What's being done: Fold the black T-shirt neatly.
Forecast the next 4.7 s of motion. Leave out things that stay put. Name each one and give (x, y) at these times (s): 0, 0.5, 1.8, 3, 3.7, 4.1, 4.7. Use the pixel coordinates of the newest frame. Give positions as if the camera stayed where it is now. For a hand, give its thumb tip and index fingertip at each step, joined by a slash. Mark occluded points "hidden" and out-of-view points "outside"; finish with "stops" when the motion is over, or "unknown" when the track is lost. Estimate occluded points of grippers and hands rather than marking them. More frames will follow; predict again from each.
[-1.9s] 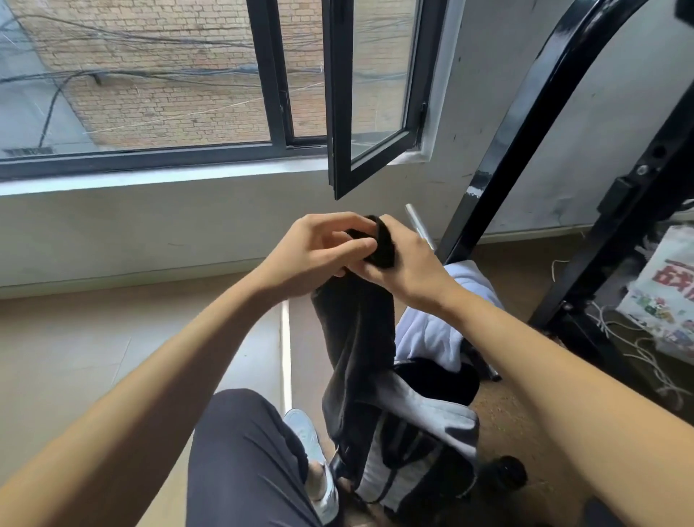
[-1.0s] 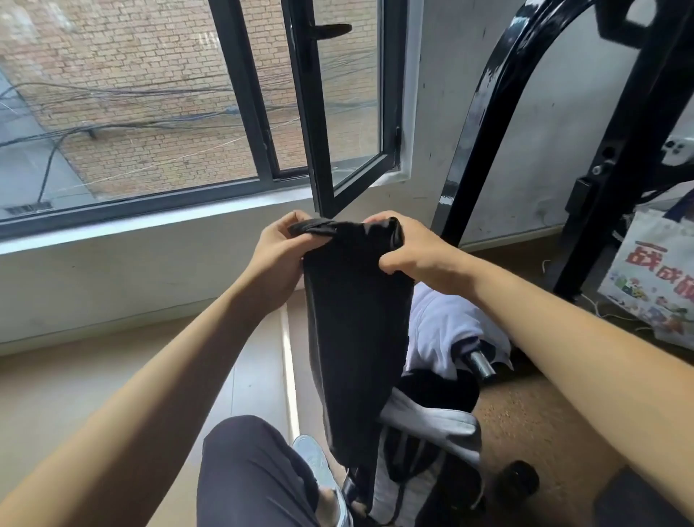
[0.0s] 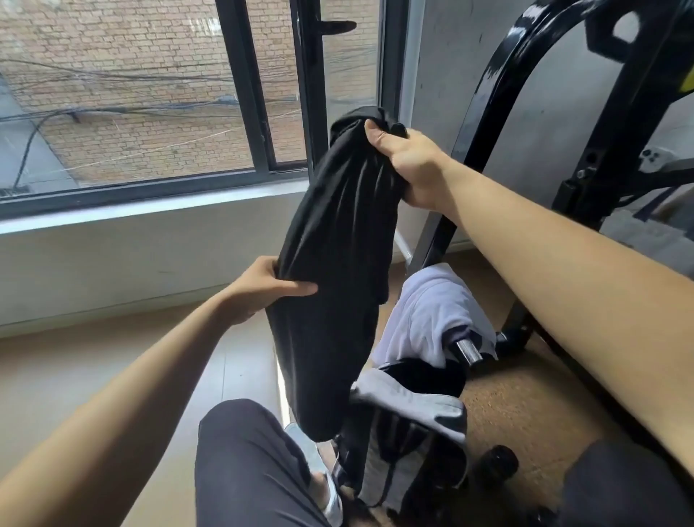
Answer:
black T-shirt: (334, 277) (343, 289) (366, 355) (357, 339) (355, 317) (367, 324) (373, 281)
left hand: (318, 295)/(315, 278) (294, 323)/(316, 322) (353, 318)/(365, 314) (334, 281)/(356, 292) (319, 258)/(313, 265) (327, 293)/(330, 253) (327, 195)/(356, 216)
right hand: (365, 125)/(356, 142) (375, 133)/(380, 144) (417, 284)/(413, 308) (397, 267)/(400, 276) (397, 253)/(383, 257) (391, 289)/(396, 280) (421, 218)/(409, 219)

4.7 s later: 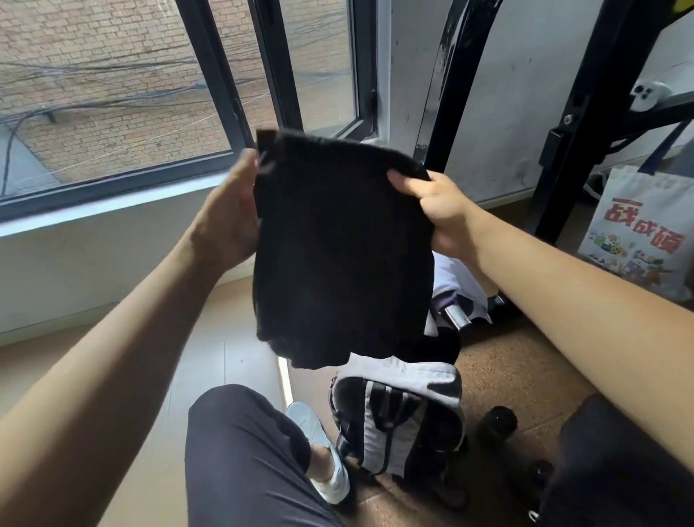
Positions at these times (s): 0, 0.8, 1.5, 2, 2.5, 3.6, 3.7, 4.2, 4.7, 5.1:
black T-shirt: (342, 250) (376, 339) (361, 304) (367, 308) (373, 313) (339, 344) (352, 349) (386, 379) (396, 383) (385, 357)
left hand: (276, 159)/(312, 180) (334, 323)/(352, 325) (309, 298)/(318, 289) unknown
right hand: (388, 178)/(378, 182) (443, 282)/(393, 303) (411, 280)/(420, 279) unknown

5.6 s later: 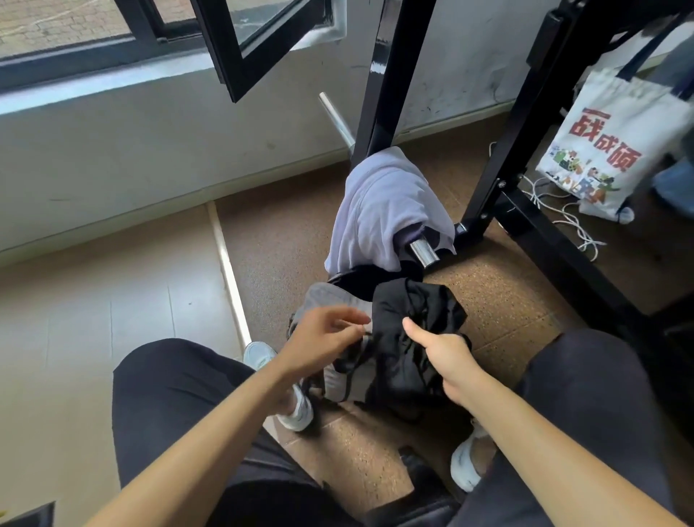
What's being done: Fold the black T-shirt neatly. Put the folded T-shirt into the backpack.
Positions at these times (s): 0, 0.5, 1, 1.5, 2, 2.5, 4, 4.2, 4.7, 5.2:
black T-shirt: (414, 337) (436, 298) (377, 297) (369, 312) (348, 321) (328, 335) (340, 375) (343, 377) stops
grey and black backpack: (349, 342) (366, 325) (342, 358) (334, 353) (328, 373) (325, 363) (334, 363) (336, 365) (339, 367) (340, 369)
left hand: (365, 328)/(373, 321) (354, 394)/(343, 373) (315, 393)/(335, 345) (310, 378)/(308, 322) (311, 363)/(325, 336) (311, 348)/(313, 349) (324, 351)/(333, 333) (323, 356)/(335, 340) (330, 371)/(349, 346) (323, 363)/(338, 339)
right hand: (399, 320)/(402, 329) (434, 319)/(438, 308) (386, 314)/(389, 299) (370, 322)/(375, 313) (348, 328)/(356, 322) (338, 348)/(331, 335) (347, 401)/(323, 364) (362, 402)/(330, 386) (348, 396)/(363, 395) (345, 391)/(345, 381)

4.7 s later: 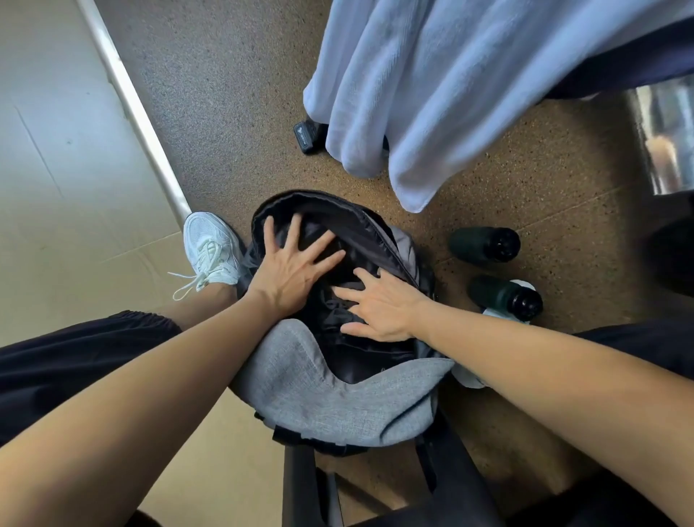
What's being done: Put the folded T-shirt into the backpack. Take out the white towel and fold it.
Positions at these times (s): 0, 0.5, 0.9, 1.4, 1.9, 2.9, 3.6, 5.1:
black T-shirt: (336, 299) (334, 298) (336, 299) (337, 293) (368, 286) hidden hidden hidden
grey and black backpack: (338, 331) (340, 336) (336, 337) (341, 330) (355, 310) (388, 296) (358, 292) (358, 246)
white towel: (461, 71) (461, 71) (461, 71) (461, 71) (461, 71) (461, 71) outside outside
left hand: (313, 279)/(343, 244) (303, 266)/(326, 231) (301, 266)/(324, 232) (288, 240)/(310, 227) (291, 207)/(320, 176) (341, 284)/(365, 240) (270, 260)/(273, 233) outside
right hand: (342, 326)/(360, 310) (338, 318)/(337, 296) (345, 323)/(319, 299) (358, 314)/(326, 292) (385, 266)/(382, 241) (460, 282)/(460, 221) outside (686, 52)/(681, 41)

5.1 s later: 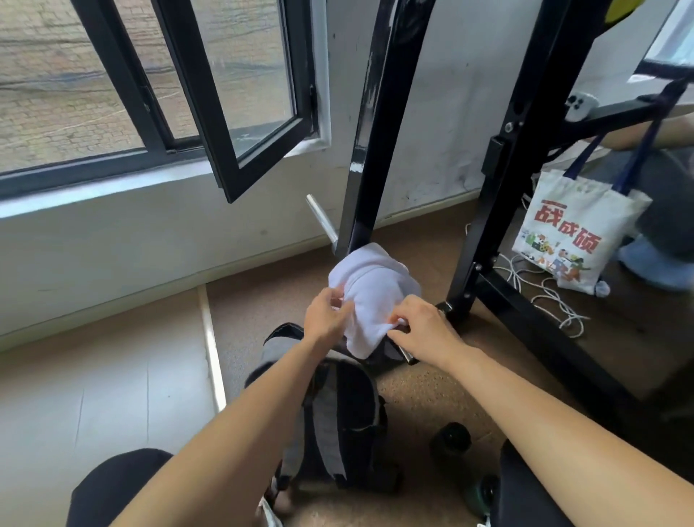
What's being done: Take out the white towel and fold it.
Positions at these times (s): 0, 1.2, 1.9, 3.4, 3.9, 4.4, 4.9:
white towel: (371, 296) (362, 289) (334, 253) (320, 461) (353, 399) (293, 371) (308, 419)
left hand: (350, 302)/(347, 298) (346, 275)/(342, 265) (333, 195)/(320, 192) (287, 406)/(306, 417) (320, 371)/(330, 387) (216, 331)/(229, 352) (250, 378)/(263, 391)
right hand: (388, 330)/(390, 328) (386, 333)/(368, 302) (375, 320)/(375, 301) (308, 450)/(310, 437) (353, 370)/(350, 363) (334, 359)/(330, 356) (358, 393)/(347, 392)

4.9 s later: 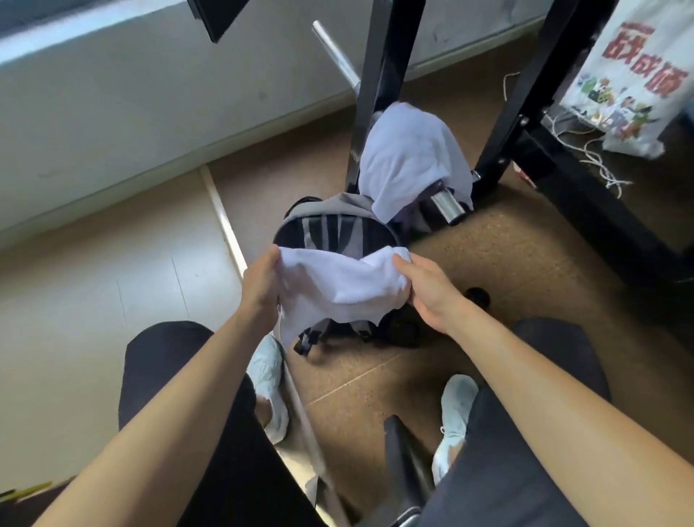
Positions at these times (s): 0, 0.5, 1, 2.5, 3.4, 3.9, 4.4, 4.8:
white towel: (338, 285) (345, 270) (349, 282) (350, 282) (305, 282) (273, 246) (250, 228) (250, 222)
left hand: (277, 246)/(292, 258) (307, 244)/(322, 262) (306, 264)/(324, 278) (250, 238)/(283, 242) (180, 259)/(209, 267) (162, 235)/(174, 252) (136, 212)/(120, 212) (106, 202)/(93, 189)
right hand: (392, 256)/(380, 256) (372, 264)/(370, 253) (377, 280)/(376, 257) (420, 273)/(422, 287) (400, 241)/(403, 254) (338, 181)/(329, 193) (342, 180)/(330, 183) (345, 146)/(362, 157)

